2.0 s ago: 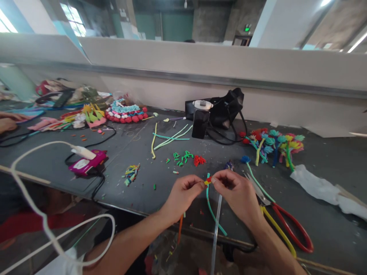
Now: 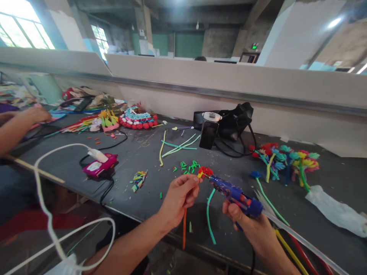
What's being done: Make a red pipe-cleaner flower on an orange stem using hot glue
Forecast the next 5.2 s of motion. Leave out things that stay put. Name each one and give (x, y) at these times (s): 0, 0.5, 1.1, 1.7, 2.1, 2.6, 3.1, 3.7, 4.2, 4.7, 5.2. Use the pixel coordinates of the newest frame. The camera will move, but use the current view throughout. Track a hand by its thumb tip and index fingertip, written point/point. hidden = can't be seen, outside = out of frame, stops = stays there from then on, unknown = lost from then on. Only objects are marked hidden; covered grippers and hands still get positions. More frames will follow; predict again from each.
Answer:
orange pipe-cleaner flower stem with yellow tip: (185, 210) (186, 210) (186, 211) (187, 213) (184, 209) (184, 208) (186, 208) (191, 212) (193, 214) (190, 220) (190, 220)
blue hot glue gun: (237, 198) (238, 198) (238, 197) (237, 198) (243, 188) (239, 193) (262, 206) stops
small red pipe-cleaner petal: hidden hidden hidden hidden hidden hidden (208, 171) (216, 184) (213, 189) (215, 186) (216, 185)
left hand: (198, 178)/(200, 183) (200, 179)/(201, 184) (200, 179)/(202, 184) (202, 181)/(203, 187) (197, 177)/(199, 182) (198, 177)/(200, 181) (200, 178)/(201, 182) (208, 183)/(208, 189) (212, 188)/(207, 193) (217, 194)/(211, 202) (214, 188)/(215, 198)
right hand: (227, 205)/(228, 207) (226, 206)/(230, 214) (225, 204)/(231, 217) (223, 203)/(236, 218) (240, 195)/(246, 192) (234, 179)/(231, 178) (209, 168)/(210, 170) (221, 182)/(220, 184) (217, 186)/(215, 189) (221, 185)/(220, 185) (223, 185)/(221, 186)

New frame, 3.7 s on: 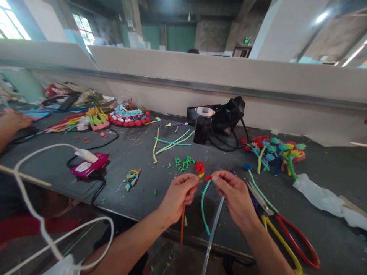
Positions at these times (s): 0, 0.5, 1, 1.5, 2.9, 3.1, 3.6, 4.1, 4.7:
orange pipe-cleaner flower stem with yellow tip: (184, 208) (186, 209) (184, 215) (184, 215) (182, 217) (182, 217) (182, 216) stops
left hand: (201, 178)/(200, 184) (204, 182)/(200, 187) (210, 188)/(204, 196) (206, 182)/(208, 192) (207, 185)/(209, 196) (205, 183)/(207, 193) (206, 182)/(208, 192) (204, 181)/(205, 188) (205, 183)/(201, 188)
right hand: (213, 176)/(212, 178) (209, 180)/(208, 183) (214, 179)/(212, 180) (215, 179)/(213, 180) (213, 179)/(211, 181) (219, 178)/(217, 174) (216, 182)/(214, 179) (220, 180)/(218, 182) (220, 181)/(218, 182)

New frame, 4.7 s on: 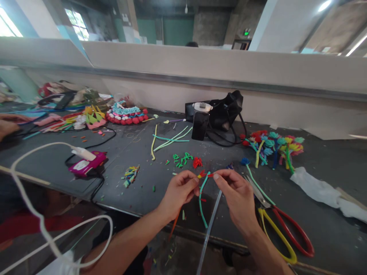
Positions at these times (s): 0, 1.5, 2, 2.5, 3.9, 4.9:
small red pipe-cleaner petal: (210, 176) (210, 180) (205, 177) (205, 176) (203, 171) (207, 177)
left hand: (201, 178)/(198, 183) (194, 174)/(195, 179) (200, 178)/(198, 185) (202, 181)/(199, 188) (202, 177)/(202, 185) (205, 182)/(205, 185)
right hand: (216, 176)/(215, 177) (212, 181)/(212, 183) (210, 177)/(209, 175) (209, 179)/(208, 177) (218, 178)/(216, 174) (213, 181)/(211, 183)

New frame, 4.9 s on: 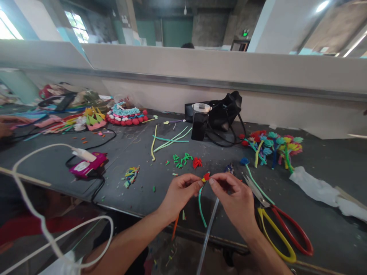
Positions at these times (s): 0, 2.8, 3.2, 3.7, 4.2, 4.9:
orange pipe-cleaner flower stem with yellow tip: (179, 210) (180, 201) (182, 203) stops
blue hot glue gun: (230, 169) (230, 169) (231, 181) (261, 172) (236, 184) (236, 187)
small red pipe-cleaner petal: (207, 176) (196, 161) (197, 162) (197, 164) (199, 167) (200, 169)
left hand: (205, 182)/(205, 185) (193, 170)/(196, 177) (195, 172)/(198, 179) (194, 173)/(197, 179) (196, 174)/(198, 180) (198, 176)/(199, 182)
right hand: (213, 181)/(211, 183) (267, 212)/(266, 200) (236, 191)/(237, 176) (256, 178)/(252, 175) (229, 193)/(224, 193) (226, 194)/(225, 197)

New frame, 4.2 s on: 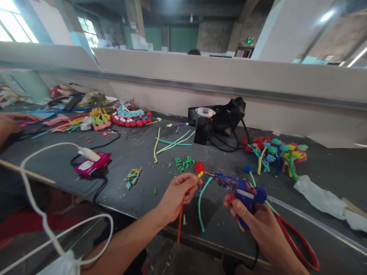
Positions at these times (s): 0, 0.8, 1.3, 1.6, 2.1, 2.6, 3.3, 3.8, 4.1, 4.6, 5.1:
orange pipe-cleaner flower stem with yellow tip: (182, 209) (182, 209) (183, 209) (184, 210) (185, 210) (178, 201) (174, 197) (176, 200) (180, 203) (181, 202) (185, 206)
blue hot glue gun: (242, 191) (241, 193) (242, 193) (243, 194) (245, 194) (236, 184) (239, 191) stops
small red pipe-cleaner petal: (202, 171) (204, 174) (204, 173) (203, 172) (202, 169) (190, 160) (183, 157) (189, 160) (193, 163) (192, 163) (184, 165)
small red pipe-cleaner petal: hidden hidden hidden hidden hidden hidden hidden (197, 173) (199, 169) (204, 178) (204, 184)
left hand: (199, 178)/(201, 184) (201, 180)/(202, 186) (201, 180)/(202, 186) (200, 180)/(202, 186) (199, 179)/(201, 184) (187, 169)/(191, 174) (180, 167)/(184, 172) (186, 169)/(190, 174) (191, 171)/(194, 175) (195, 173)/(197, 177) (204, 180)/(199, 185)
right hand: (232, 199)/(226, 199) (229, 200)/(228, 203) (229, 200)/(227, 200) (228, 201)/(230, 203) (232, 199)/(233, 196) (238, 190)/(244, 185) (203, 168)/(199, 170) (202, 172)/(200, 175) (203, 174)/(199, 172) (203, 179)/(202, 182) (203, 183)/(206, 189)

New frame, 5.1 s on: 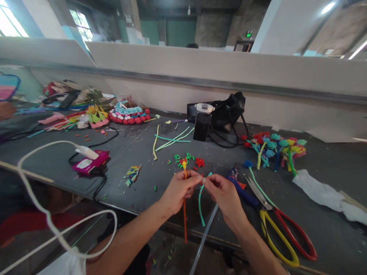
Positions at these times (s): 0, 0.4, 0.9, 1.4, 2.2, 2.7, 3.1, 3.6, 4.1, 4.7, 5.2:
orange pipe-cleaner flower stem with yellow tip: (185, 202) (185, 204) (185, 209) (184, 211) (183, 211) (183, 211) (182, 211) (182, 211) (177, 199) (178, 196) (182, 204)
small red pipe-cleaner petal: (183, 161) (192, 164) (205, 172) (209, 175) (211, 177) (210, 178) (209, 175) (210, 176) (194, 160) (193, 159) (203, 168)
small red pipe-cleaner petal: (204, 180) (205, 182) (214, 177) (212, 178) (212, 178) (212, 178) (210, 176) (211, 178) (196, 161) (195, 160) (204, 169)
left hand: (203, 176)/(199, 181) (209, 182)/(201, 187) (205, 178)/(204, 187) (210, 182)/(209, 190) (211, 185)/(211, 193) (210, 185)/(211, 194) (208, 183)/(210, 187) (209, 184)/(212, 188) (196, 168)/(195, 171) (193, 167)/(191, 172) (202, 174)/(201, 180)
right hand: (203, 179)/(206, 185) (207, 182)/(205, 184) (220, 176)/(218, 178) (218, 178)/(216, 181) (218, 180)/(216, 183) (217, 179)/(216, 184) (224, 179)/(221, 175) (218, 182)/(215, 181) (217, 176)/(213, 173) (196, 170)/(196, 173) (209, 186)/(204, 185)

